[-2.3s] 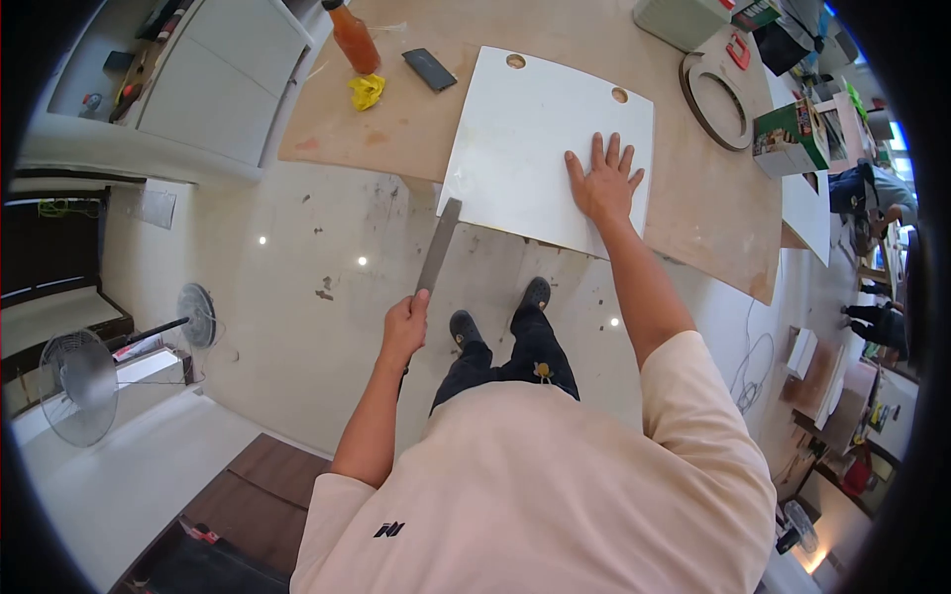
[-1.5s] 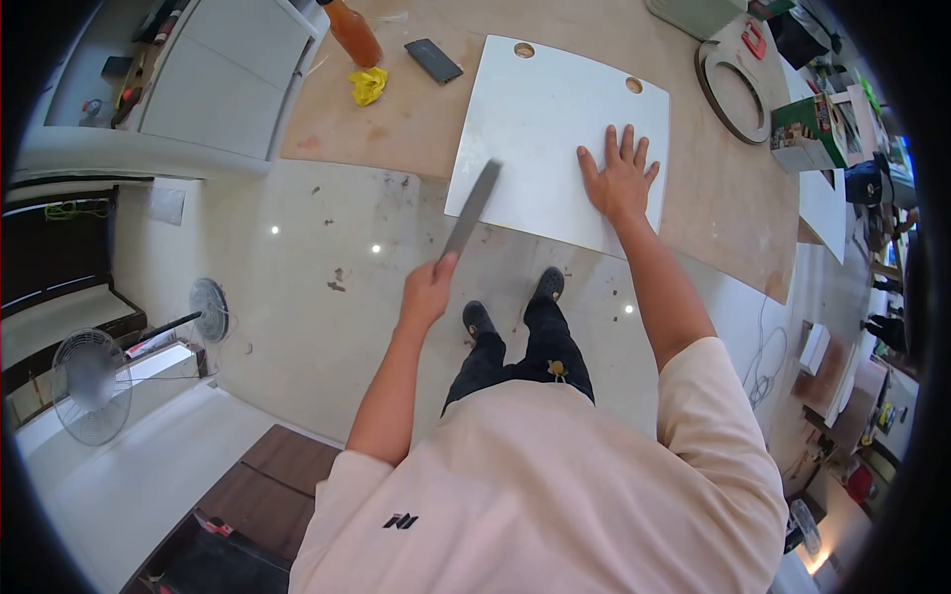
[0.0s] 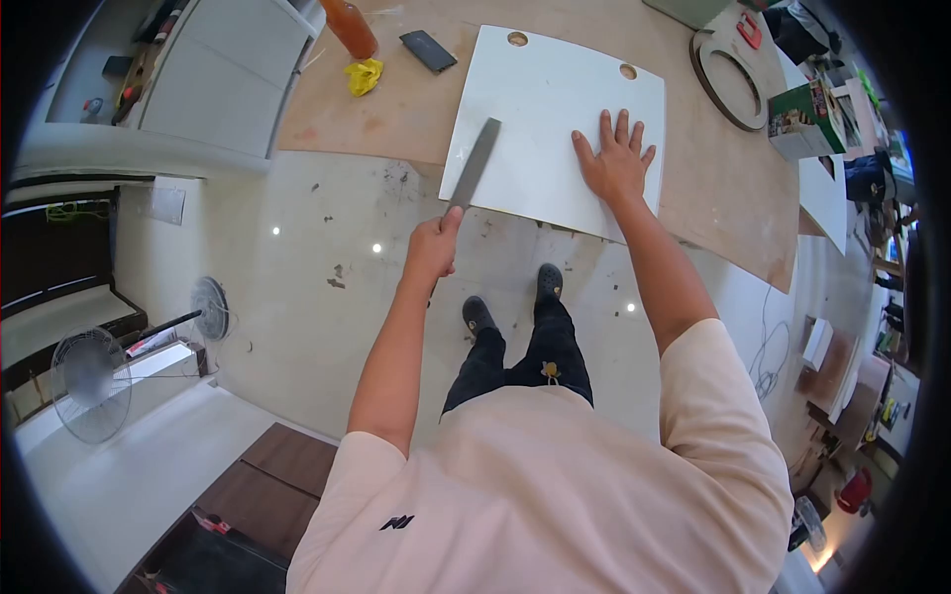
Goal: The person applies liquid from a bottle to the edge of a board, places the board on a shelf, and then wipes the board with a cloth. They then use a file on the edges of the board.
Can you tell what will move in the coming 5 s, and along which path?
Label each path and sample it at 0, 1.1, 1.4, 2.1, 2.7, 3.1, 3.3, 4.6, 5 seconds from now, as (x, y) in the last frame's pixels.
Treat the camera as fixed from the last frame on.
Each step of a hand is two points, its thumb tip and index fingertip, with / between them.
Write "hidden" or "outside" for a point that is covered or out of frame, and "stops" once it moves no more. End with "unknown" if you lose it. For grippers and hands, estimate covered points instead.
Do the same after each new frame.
flat metal file with black and yellow handle: (462, 195) (490, 239) (526, 203) (500, 246) (519, 279) (553, 270) (586, 246) (605, 290) (614, 278)
left hand: (457, 209)/(452, 245) (484, 261)/(482, 290) (522, 224)/(514, 255) (497, 268)/(490, 298) (523, 293)/(522, 324) (554, 291)/(552, 320) (586, 264)/(581, 294) (609, 306)/(598, 328) (615, 297)/(601, 321)
right hand: (577, 138)/(609, 114) (609, 142)/(637, 124) (608, 141)/(637, 125) (622, 144)/(639, 124) (633, 143)/(643, 121) (637, 131)/(644, 108) (631, 124)/(638, 105) stops

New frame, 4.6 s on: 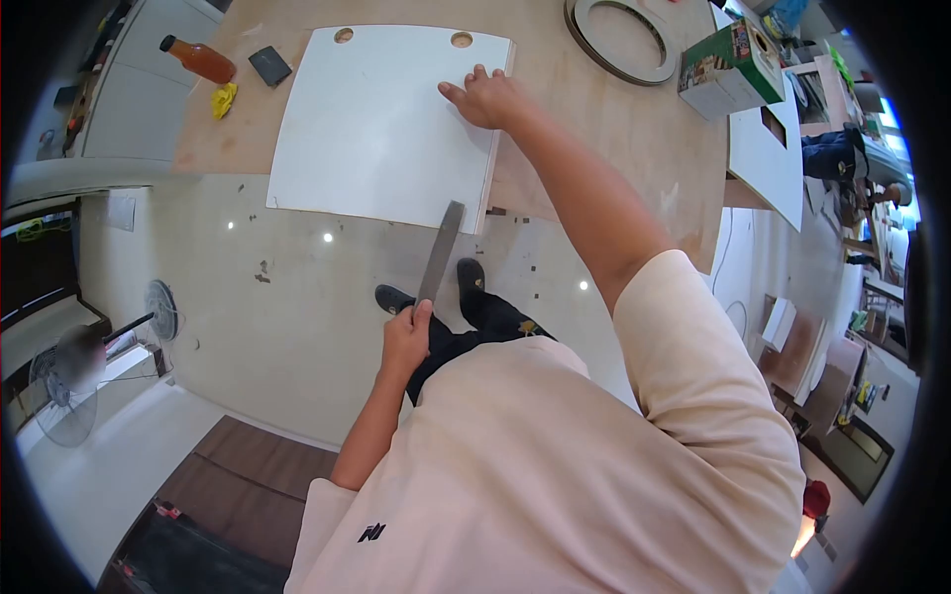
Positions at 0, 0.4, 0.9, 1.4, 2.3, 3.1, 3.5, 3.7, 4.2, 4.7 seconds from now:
flat metal file with black and yellow handle: (432, 278) (441, 265) (394, 272) (374, 267) (334, 262) (341, 225) (360, 204) (290, 249) (294, 230) (271, 252)
left hand: (431, 295)/(432, 318) (435, 286)/(434, 311) (397, 293)/(401, 317) (376, 286)/(385, 311) (325, 283)/(332, 304) (329, 245)/(333, 269) (346, 223)/(342, 246) (285, 268)/(293, 296) (287, 248)/(294, 276) (266, 270)/(272, 298)
right hand: (445, 88)/(471, 77) (442, 88)/(471, 75) (441, 92)/(470, 77) (443, 94)/(465, 80) (443, 97)/(475, 76) (443, 97)/(480, 77) (442, 97)/(485, 79) (440, 99)/(483, 78) (437, 102)/(486, 80) (438, 93)/(498, 90)

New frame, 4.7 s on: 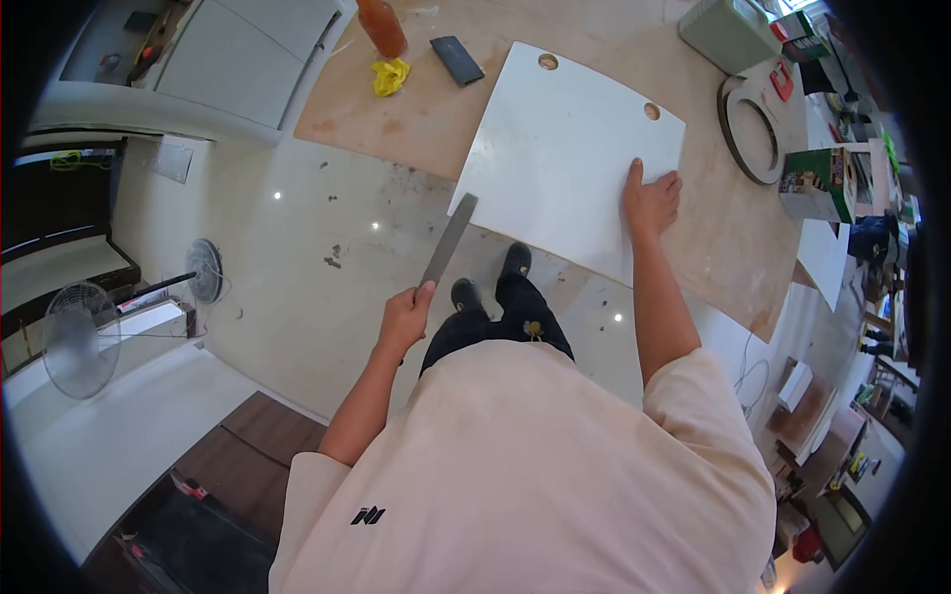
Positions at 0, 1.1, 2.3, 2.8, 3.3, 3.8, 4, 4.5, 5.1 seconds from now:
flat metal file with black and yellow handle: (437, 263) (458, 210) (440, 252) (458, 264) (472, 248) (484, 228) (469, 240) (450, 254) (497, 231)
left hand: (433, 282)/(427, 310) (449, 227)/(437, 255) (436, 270)/(432, 299) (454, 282)/(446, 306) (467, 266)/(458, 295) (479, 249)/(469, 280) (464, 257)/(454, 289) (447, 270)/(440, 303) (492, 247)/(479, 278)

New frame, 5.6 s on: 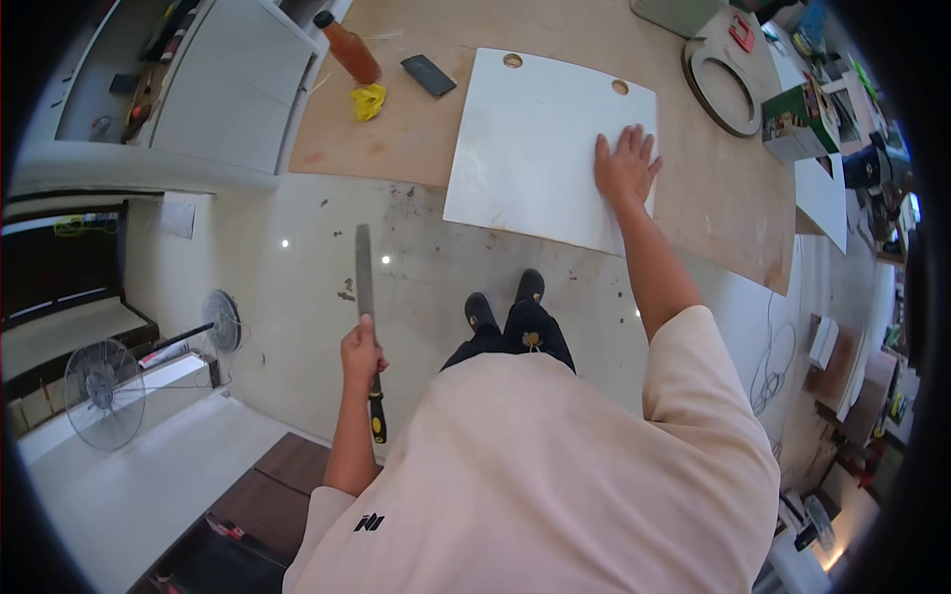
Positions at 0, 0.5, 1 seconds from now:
flat metal file with black and yellow handle: (366, 297) (373, 299) (349, 261)
left hand: (365, 314)/(375, 343) (373, 316)/(385, 345) (338, 277)/(333, 303)
right hand: (600, 140)/(633, 127) (453, 226)/(449, 211) (504, 239)/(501, 236)

